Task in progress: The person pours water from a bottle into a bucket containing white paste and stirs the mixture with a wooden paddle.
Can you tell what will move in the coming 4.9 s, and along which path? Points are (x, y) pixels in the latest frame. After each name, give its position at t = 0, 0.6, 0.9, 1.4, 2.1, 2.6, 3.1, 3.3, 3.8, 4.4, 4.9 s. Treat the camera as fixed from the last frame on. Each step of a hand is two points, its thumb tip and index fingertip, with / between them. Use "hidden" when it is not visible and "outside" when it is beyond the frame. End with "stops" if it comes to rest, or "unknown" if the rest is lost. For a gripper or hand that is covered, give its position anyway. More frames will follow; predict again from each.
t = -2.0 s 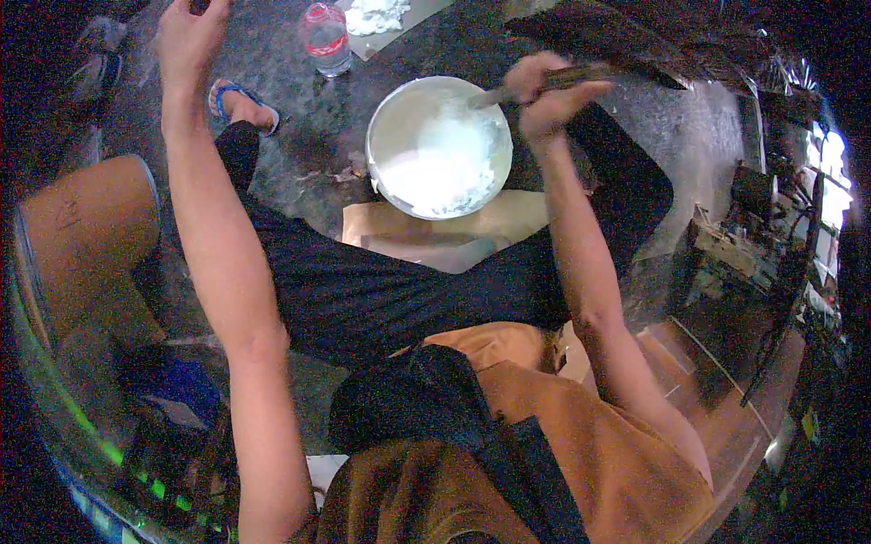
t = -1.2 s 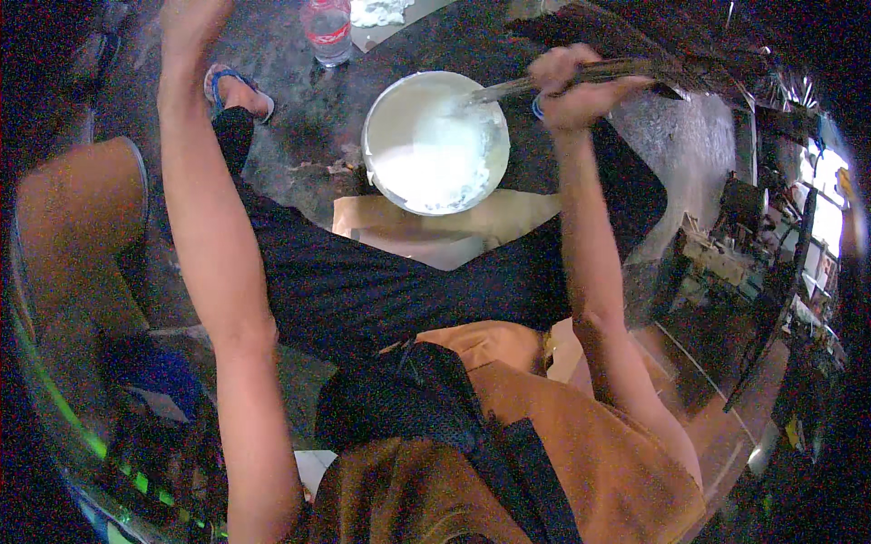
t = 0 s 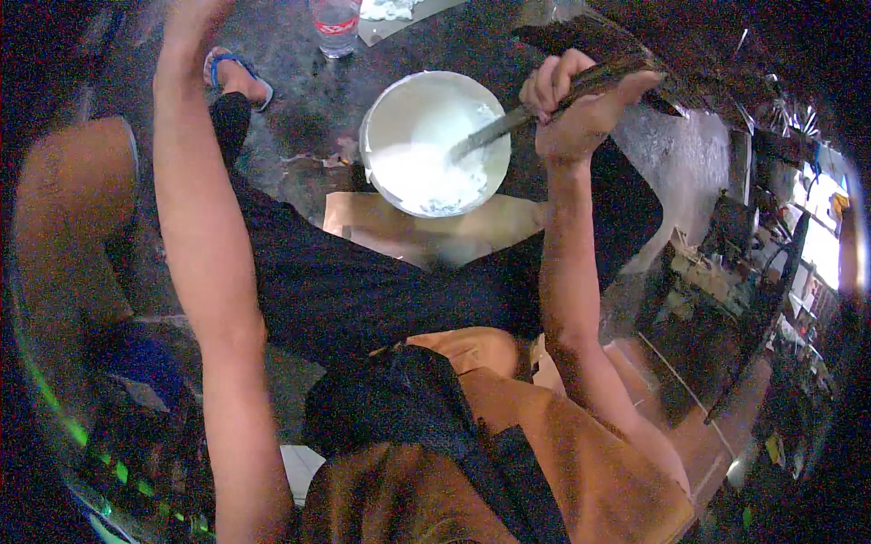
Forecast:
long wooden paddle: (517, 117) (513, 138) (541, 133) (483, 138) (518, 131) (530, 167) (555, 197) (563, 204) (550, 147) (525, 135) (518, 139)
right hand: (658, 81)/(564, 84) (625, 95)/(568, 106) (715, 117)/(645, 105) (594, 101)/(537, 108) (683, 117)/(620, 103) (701, 165)/(639, 150) (741, 236)/(663, 201) (768, 254)/(690, 213) (714, 163)/(645, 134) (653, 130)/(590, 115) (644, 129)/(582, 118)

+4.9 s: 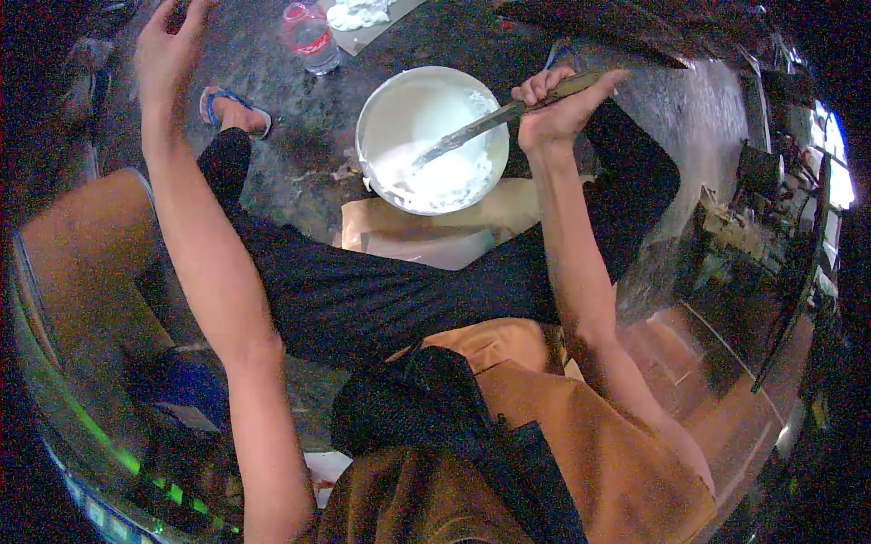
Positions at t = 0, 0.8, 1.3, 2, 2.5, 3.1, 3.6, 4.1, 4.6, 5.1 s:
long wooden paddle: (498, 117) (491, 119) (513, 117) (494, 119) (485, 123) (478, 123) (484, 119) (501, 117) (537, 120) (598, 33)
left hand: outside outside outside outside outside outside outside outside outside outside/(179, 0)
right hand: (628, 78)/(559, 81) (609, 76)/(550, 83) (655, 81)/(589, 81) (612, 86)/(549, 89) (621, 100)/(549, 99) (608, 101)/(543, 97) (622, 111)/(555, 102) (659, 127)/(596, 115) (718, 153)/(670, 136) (798, 134)/(758, 95)

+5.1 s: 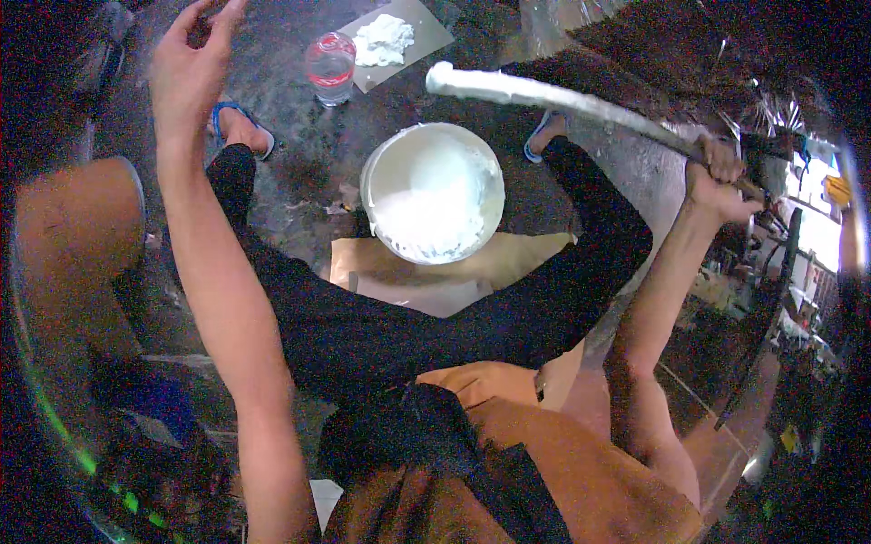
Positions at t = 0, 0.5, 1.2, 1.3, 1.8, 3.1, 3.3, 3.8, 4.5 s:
long wooden paddle: (599, 110) outside outside outside outside (527, 162) (493, 159) (499, 178) (506, 179)
left hand: outside outside outside outside outside outside (278, 3)/(266, 1) (268, 23)/(252, 15) (263, 29)/(242, 19)
right hand: (765, 203)/(733, 172) outside outside outside unknown

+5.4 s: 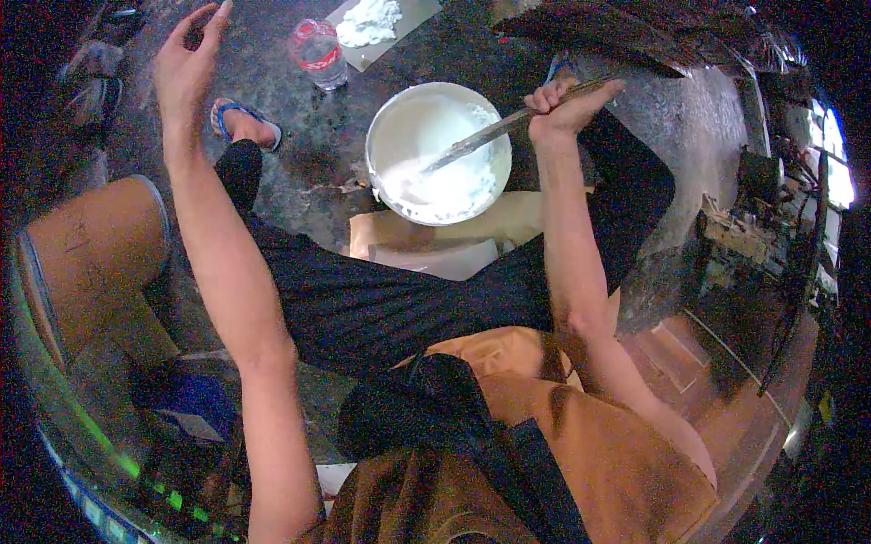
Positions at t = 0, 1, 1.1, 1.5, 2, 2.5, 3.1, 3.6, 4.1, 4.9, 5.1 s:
long wooden paddle: (504, 125) (492, 128) (501, 125) (499, 128) (503, 126) (488, 127) (497, 126) (488, 120) (482, 126) (498, 127) (503, 126)
right hand: (628, 84)/(569, 92) (618, 82)/(558, 90) (631, 81)/(570, 89) (616, 92)/(557, 102) (634, 89)/(579, 92) (611, 90)/(553, 97) (639, 94)/(584, 96) (619, 111)/(557, 103) (616, 96)/(559, 101) (620, 88)/(564, 96) (618, 87)/(565, 100)

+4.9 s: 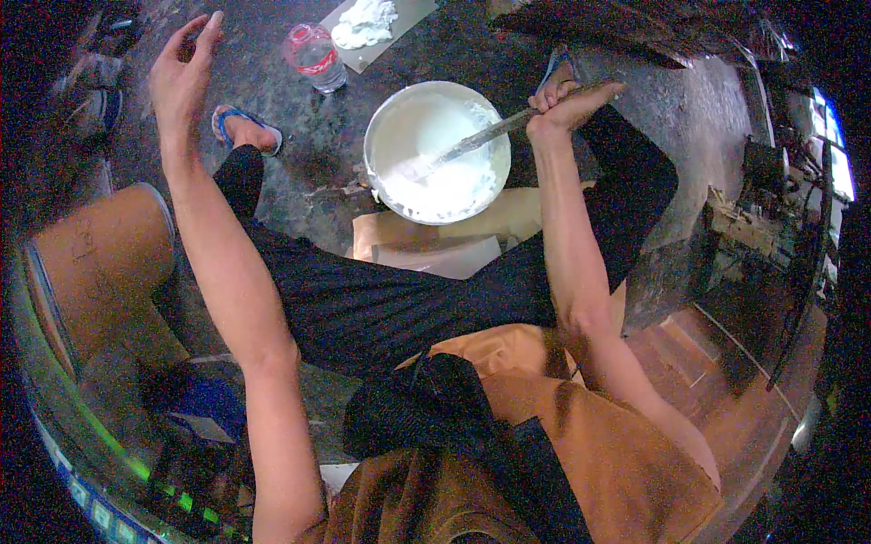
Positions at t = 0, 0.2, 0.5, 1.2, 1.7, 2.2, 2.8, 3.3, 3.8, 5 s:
long wooden paddle: (504, 128) (509, 127) (511, 128) (520, 120) (507, 129) (508, 127) (502, 128) (523, 124) (534, 127) (544, 146)
right hand: (626, 87)/(569, 96) (624, 86)/(571, 99) (626, 86)/(573, 93) (650, 83)/(597, 81) (618, 88)/(563, 92) (624, 84)/(568, 90) (618, 90)/(564, 98) (636, 73)/(575, 67) (647, 64)/(600, 51) (653, 81)/(611, 79)

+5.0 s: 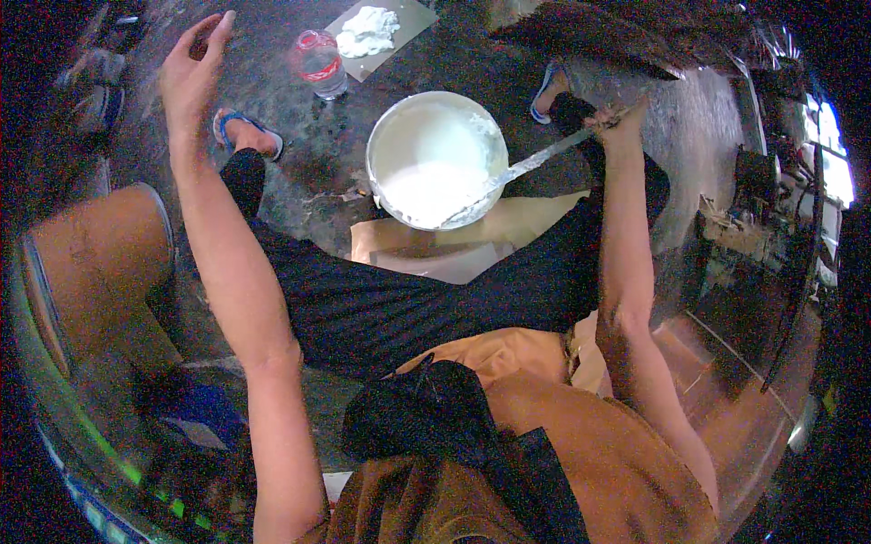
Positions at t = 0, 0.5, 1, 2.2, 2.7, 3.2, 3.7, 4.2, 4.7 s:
long wooden paddle: (544, 155) (547, 150) (521, 16) outside (480, 103) (514, 117) (526, 111) (533, 112) (496, 129)
left hand: (233, 15)/(221, 15) (237, 12)/(225, 12) (197, 15)/(187, 19) outside outside outside outside outside outside
right hand: (652, 94)/(611, 92) (663, 112)/(633, 112) (725, 29)/outside unknown

